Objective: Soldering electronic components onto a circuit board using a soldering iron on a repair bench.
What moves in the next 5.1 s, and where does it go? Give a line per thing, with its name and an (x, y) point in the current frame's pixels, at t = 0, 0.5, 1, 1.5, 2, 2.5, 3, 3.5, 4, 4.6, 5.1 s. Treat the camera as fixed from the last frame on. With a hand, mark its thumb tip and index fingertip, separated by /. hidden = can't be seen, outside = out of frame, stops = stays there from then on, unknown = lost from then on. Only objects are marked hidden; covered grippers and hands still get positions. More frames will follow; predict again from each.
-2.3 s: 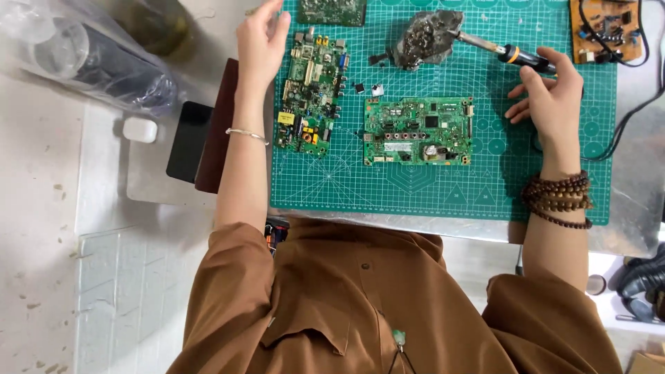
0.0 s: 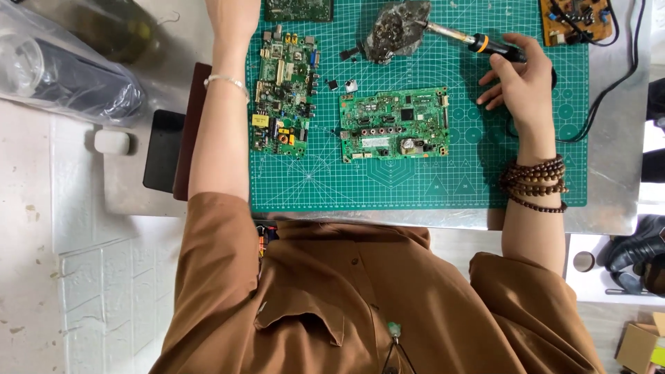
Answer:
black and orange soldering iron: (492, 47) (494, 47) (500, 48) (523, 61) (518, 66) (504, 71) (514, 53) (515, 43) (506, 50) (467, 62) (483, 56)
right hand: (496, 57)/(502, 36) (497, 56)/(501, 37) (511, 44)/(510, 47) (540, 41)/(567, 24) (532, 45)/(526, 44) (543, 45)/(511, 49) (559, 41)/(526, 35) (556, 36)/(528, 32) (545, 55)/(527, 44) (483, 80)/(475, 58) (503, 75)/(494, 53)

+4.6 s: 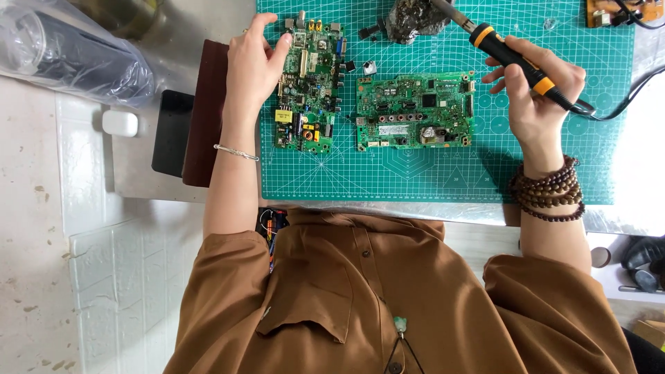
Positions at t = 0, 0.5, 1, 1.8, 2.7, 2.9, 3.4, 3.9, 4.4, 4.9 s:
black and orange soldering iron: (494, 45) (513, 38) (524, 36) (501, 72) (478, 73) stops
right hand: (511, 66)/(503, 41) (535, 61)/(525, 34) (566, 53)/(543, 32) (559, 51)/(542, 59) (521, 51)/(494, 63) stops

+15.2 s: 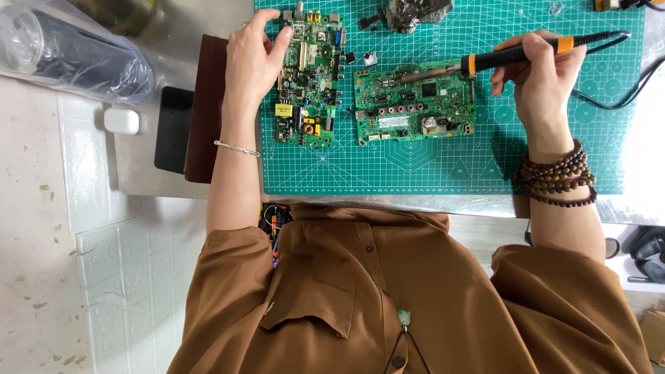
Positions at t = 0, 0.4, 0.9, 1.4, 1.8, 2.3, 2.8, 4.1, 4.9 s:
right hand: (527, 36)/(504, 54) (529, 34)/(511, 53) (527, 35)/(504, 55) (527, 35)/(506, 55) (529, 35)/(513, 54) (520, 37)/(496, 56) (518, 37)/(492, 54) (513, 38)/(488, 55) (519, 36)/(495, 56)

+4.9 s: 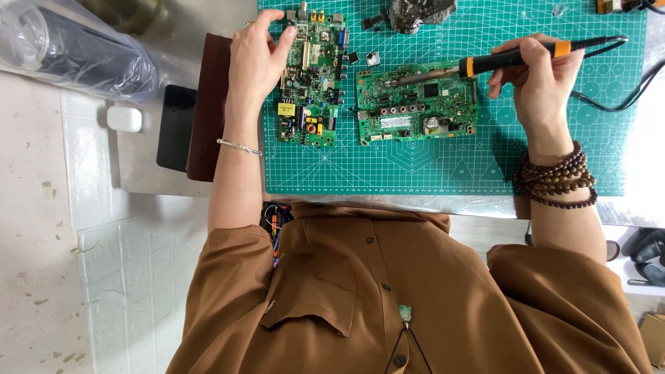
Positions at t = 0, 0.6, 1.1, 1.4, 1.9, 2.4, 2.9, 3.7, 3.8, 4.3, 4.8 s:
left hand: (293, 28)/(282, 15) (293, 29)/(283, 15) (293, 28)/(282, 14) (293, 29)/(283, 15) (307, 33)/(300, 39) (359, 123)/(355, 105) (361, 113)/(359, 98) (348, 85)/(349, 94) (352, 88)/(352, 96) (347, 86)/(352, 99) (364, 104)/(360, 98)

